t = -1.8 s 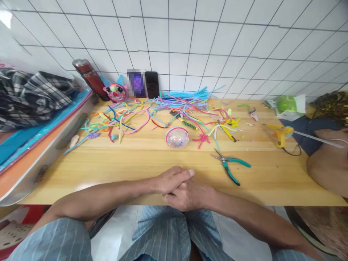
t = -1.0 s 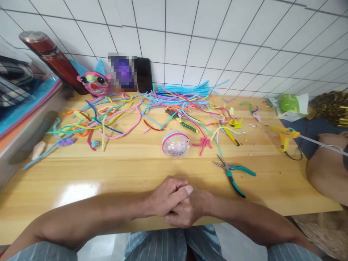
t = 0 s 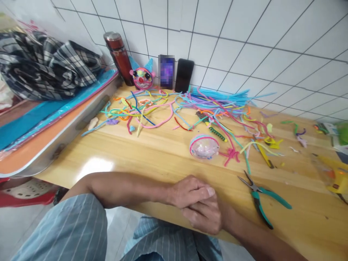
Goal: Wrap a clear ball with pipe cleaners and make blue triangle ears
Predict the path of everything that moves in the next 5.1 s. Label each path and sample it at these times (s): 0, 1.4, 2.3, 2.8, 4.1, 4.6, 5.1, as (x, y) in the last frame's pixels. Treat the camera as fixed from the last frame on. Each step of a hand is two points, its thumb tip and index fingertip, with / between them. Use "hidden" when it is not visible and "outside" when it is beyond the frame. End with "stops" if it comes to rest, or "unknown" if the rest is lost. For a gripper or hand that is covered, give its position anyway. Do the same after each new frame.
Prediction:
left hand: (215, 191)/(201, 202) (224, 201)/(208, 206) (221, 213)/(198, 206) (216, 216)/(196, 209) (212, 235)/(201, 225) unknown

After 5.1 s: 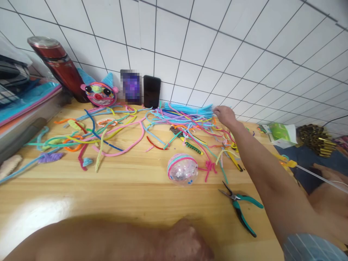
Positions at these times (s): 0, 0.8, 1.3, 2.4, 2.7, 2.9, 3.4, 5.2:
single light blue pipe cleaner: hidden hidden (203, 111) (257, 174) (261, 199) (249, 219) (242, 196) hidden
right hand: (215, 112)/(212, 113) (214, 113)/(211, 114) (223, 112)/(221, 112) (231, 214)/(226, 197) (235, 234)/(226, 217) (236, 231)/(224, 215) (231, 206)/(220, 197) unknown

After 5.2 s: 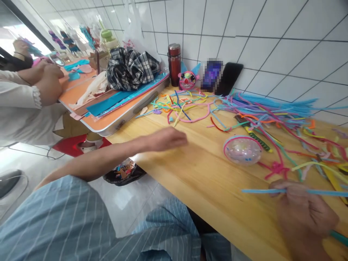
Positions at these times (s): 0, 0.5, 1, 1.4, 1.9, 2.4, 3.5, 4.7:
single light blue pipe cleaner: hidden hidden (315, 184) (313, 185) (308, 184) (291, 187) (287, 185) (292, 184)
small purple pipe cleaner triangle: (157, 112) (167, 110) (179, 108) (193, 114) (199, 122) (195, 121) (197, 121) (193, 121)
left hand: (184, 142)/(180, 145) (157, 106)/(154, 108) (179, 110)/(173, 111) (194, 116)/(187, 117) (199, 123)/(195, 121) (197, 127)/(192, 120) (195, 121)/(194, 122) (189, 121)/(189, 123)

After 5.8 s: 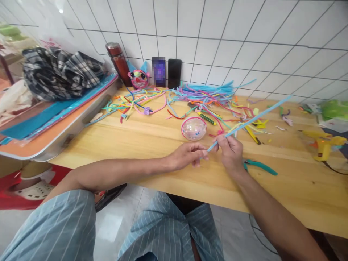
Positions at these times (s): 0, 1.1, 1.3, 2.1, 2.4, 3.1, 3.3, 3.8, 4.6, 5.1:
single light blue pipe cleaner: (250, 122) (242, 126) (245, 127) (228, 124) (213, 130) (222, 120) (231, 118) (241, 115) (232, 116) (229, 117)
bundle of mostly blue pipe cleaners: (207, 92) (207, 92) (207, 92) (207, 92) (207, 92) (207, 92) (207, 92) (207, 92) (207, 92) (210, 81)
long dark pink pipe cleaner: (214, 115) (214, 115) (214, 115) (214, 115) (214, 115) (214, 115) (214, 115) (214, 115) (214, 115) (223, 77)
left hand: (213, 155)/(208, 157) (207, 159)/(202, 164) (209, 168)/(204, 169) (206, 166)/(197, 168) (206, 167)/(196, 170) (204, 168)/(195, 170) (202, 171)/(195, 171) (200, 160)/(196, 167) (191, 98)/(194, 96) (199, 82)/(193, 85)
right hand: (219, 134)/(213, 143) (228, 132)/(224, 141) (231, 131)/(227, 138) (219, 136)/(214, 147) (205, 142)/(208, 154) (211, 139)/(209, 152) (218, 136)/(212, 149) (228, 130)/(221, 141) (220, 134)/(213, 143) (218, 135)/(213, 144)

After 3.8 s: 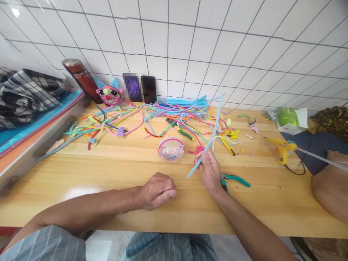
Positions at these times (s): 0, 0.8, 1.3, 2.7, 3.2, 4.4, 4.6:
single light blue pipe cleaner: (213, 135) (206, 134) (204, 134) (206, 135) (205, 134) (204, 148) (201, 147)
bundle of mostly blue pipe cleaners: (181, 106) (184, 106) (185, 96) (185, 106) (183, 104) stops
long dark pink pipe cleaner: (192, 131) (192, 131) (194, 94) (193, 129) stops
left hand: (176, 192)/(173, 198) (170, 112)/(172, 109) (175, 97)/(169, 100) (174, 112)/(175, 112) (170, 103)/(173, 98) (192, 177)/(181, 183) (190, 181)/(178, 185)
right hand: (202, 151)/(198, 160) (197, 154)/(191, 162) (195, 156)/(191, 164) (196, 155)/(193, 162) (197, 153)/(192, 160) (189, 163)/(189, 164) (185, 167)/(186, 168)

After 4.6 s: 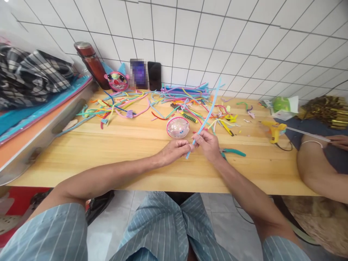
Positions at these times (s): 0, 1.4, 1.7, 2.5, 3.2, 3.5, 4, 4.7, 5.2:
clear plastic ball with pink and blue bands: (178, 128) (182, 116) (184, 117) (185, 116) (186, 122) (186, 121) (182, 116) (183, 111) (183, 111)
single light blue pipe cleaner: (207, 120) (207, 113) (201, 111) (209, 106) (218, 101) (218, 106) (200, 109) (194, 107) (196, 105)
long dark pink pipe cleaner: (197, 113) (197, 113) (197, 113) (197, 113) (207, 109) (208, 110) (212, 113) stops
left hand: (197, 147)/(186, 154) (182, 127)/(179, 109) (184, 130)/(183, 109) (186, 125)/(179, 110) (185, 133)/(183, 113) (184, 133)/(183, 113) (181, 127)/(178, 109) (183, 122)/(177, 104) (183, 122)/(178, 104)
right hand: (194, 134)/(192, 141) (198, 119)/(197, 124) (195, 120)/(195, 125) unknown

